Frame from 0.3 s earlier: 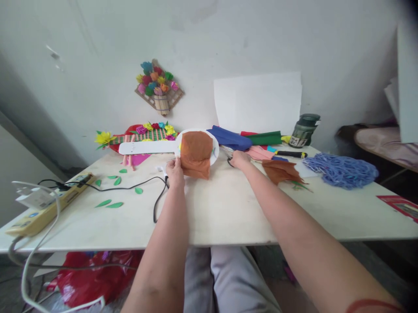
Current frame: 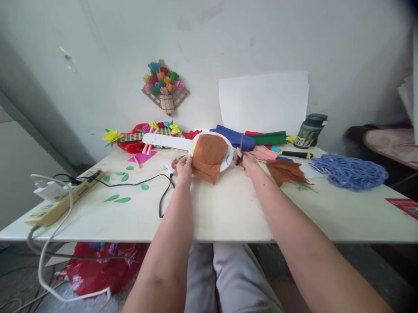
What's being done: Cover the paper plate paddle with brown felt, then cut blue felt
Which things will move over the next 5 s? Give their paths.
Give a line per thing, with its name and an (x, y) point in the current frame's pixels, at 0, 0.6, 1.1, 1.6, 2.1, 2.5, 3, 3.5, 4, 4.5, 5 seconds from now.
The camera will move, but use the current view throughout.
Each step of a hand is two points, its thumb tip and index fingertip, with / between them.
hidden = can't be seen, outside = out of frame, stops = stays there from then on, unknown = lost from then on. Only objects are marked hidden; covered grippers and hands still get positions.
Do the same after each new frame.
white paper plate paddle with brown felt: (211, 153) (209, 153) (212, 149) (213, 149) (214, 146) (215, 146) (215, 145) (206, 148) (201, 149) stops
black-handled scissors: (240, 154) (238, 153) (240, 154) (242, 154) (243, 155) (243, 154) (241, 154) (231, 157) (224, 156) (253, 143) (263, 142)
white hot glue gun: (170, 167) (170, 167) (173, 165) (175, 163) (160, 165) (144, 168) stops
left hand: (191, 155)/(192, 161) (188, 152)/(188, 160) (176, 166)/(166, 164) (176, 170)/(168, 164) (158, 170)/(152, 163) (140, 175)/(135, 167) (180, 149)/(179, 156) (197, 157)/(194, 157) (193, 158)/(189, 156) stops
right hand: (235, 152)/(236, 154) (230, 158)/(233, 155) (231, 155)/(234, 153) (234, 156)/(235, 152) (235, 156)/(237, 152) (235, 156)/(238, 153) (233, 155)/(236, 153) (223, 158)/(226, 156) (211, 164)/(221, 159) (251, 150)/(253, 146) (260, 150)/(263, 145)

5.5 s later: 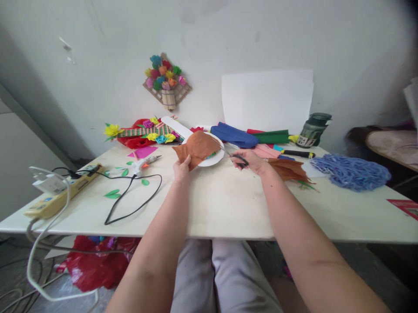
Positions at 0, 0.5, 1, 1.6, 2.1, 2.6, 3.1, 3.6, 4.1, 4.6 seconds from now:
white paper plate paddle with brown felt: (202, 148) (206, 155) stops
black-handled scissors: (234, 156) (224, 171) (224, 172) (222, 173) (219, 172) (216, 172) (216, 171) (215, 170) (217, 171) (212, 171)
left hand: (192, 155)/(189, 154) (194, 158)/(192, 159) (193, 160)/(190, 162) (195, 162)/(192, 159) (195, 162)/(191, 158) (194, 164)/(191, 160) (194, 164)/(190, 161) (194, 164)/(190, 161) stops
right hand: (230, 159)/(231, 160) (220, 173)/(221, 177) (220, 171)/(221, 177) (219, 171)/(220, 179) (215, 169)/(217, 177) (212, 167)/(214, 177) (211, 169)/(215, 176) (210, 166)/(213, 176) (211, 168)/(215, 176) (206, 165)/(210, 176)

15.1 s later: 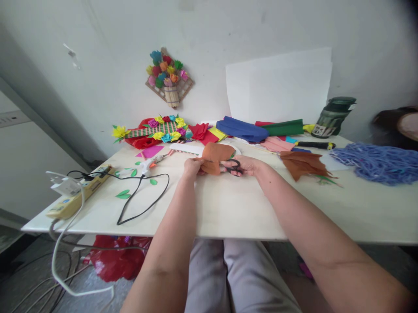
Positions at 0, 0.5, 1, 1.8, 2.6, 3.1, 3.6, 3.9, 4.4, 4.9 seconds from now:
black-handled scissors: (228, 166) (226, 166) (228, 166) (230, 166) (228, 166) (230, 165) (232, 164) (237, 162) (240, 160) (248, 152)
left hand: (205, 161)/(204, 161) (205, 161)/(204, 161) (206, 161)/(205, 161) (206, 164)/(205, 162) (206, 164)/(206, 160) (206, 157)/(200, 150) (203, 168)/(209, 154) (207, 161)/(208, 158) (211, 158)/(210, 155) (210, 154)/(205, 158)
right hand: (220, 163)/(225, 170) (219, 163)/(223, 169) (219, 164)/(226, 170) (224, 164)/(228, 172) (221, 162)/(226, 169) (222, 163)/(226, 167) (226, 158)/(229, 163) (231, 157)/(234, 162) (235, 156)/(238, 163) (248, 153)/(249, 158)

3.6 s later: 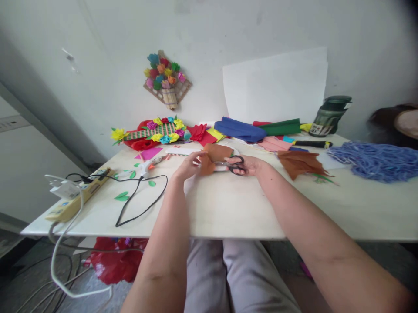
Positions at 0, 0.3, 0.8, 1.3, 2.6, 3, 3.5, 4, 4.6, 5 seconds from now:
black-handled scissors: (230, 164) (234, 162) (237, 160) (245, 152) (237, 161) (232, 161) (228, 162) (228, 163) stops
left hand: (201, 169)/(207, 154) (205, 162)/(206, 159) (209, 159)/(208, 156) (208, 155)/(203, 159) (205, 153)/(201, 155) (206, 153)/(203, 154) (208, 153)/(205, 155) (209, 153)/(205, 155) stops
right hand: (224, 159)/(226, 164) (228, 158)/(231, 162) (233, 156)/(235, 163) (245, 153)/(246, 158) (242, 168)/(241, 162) (234, 167)/(233, 161) (230, 165)/(227, 161) (230, 165)/(228, 161) (227, 168)/(225, 158) (226, 168)/(224, 158)

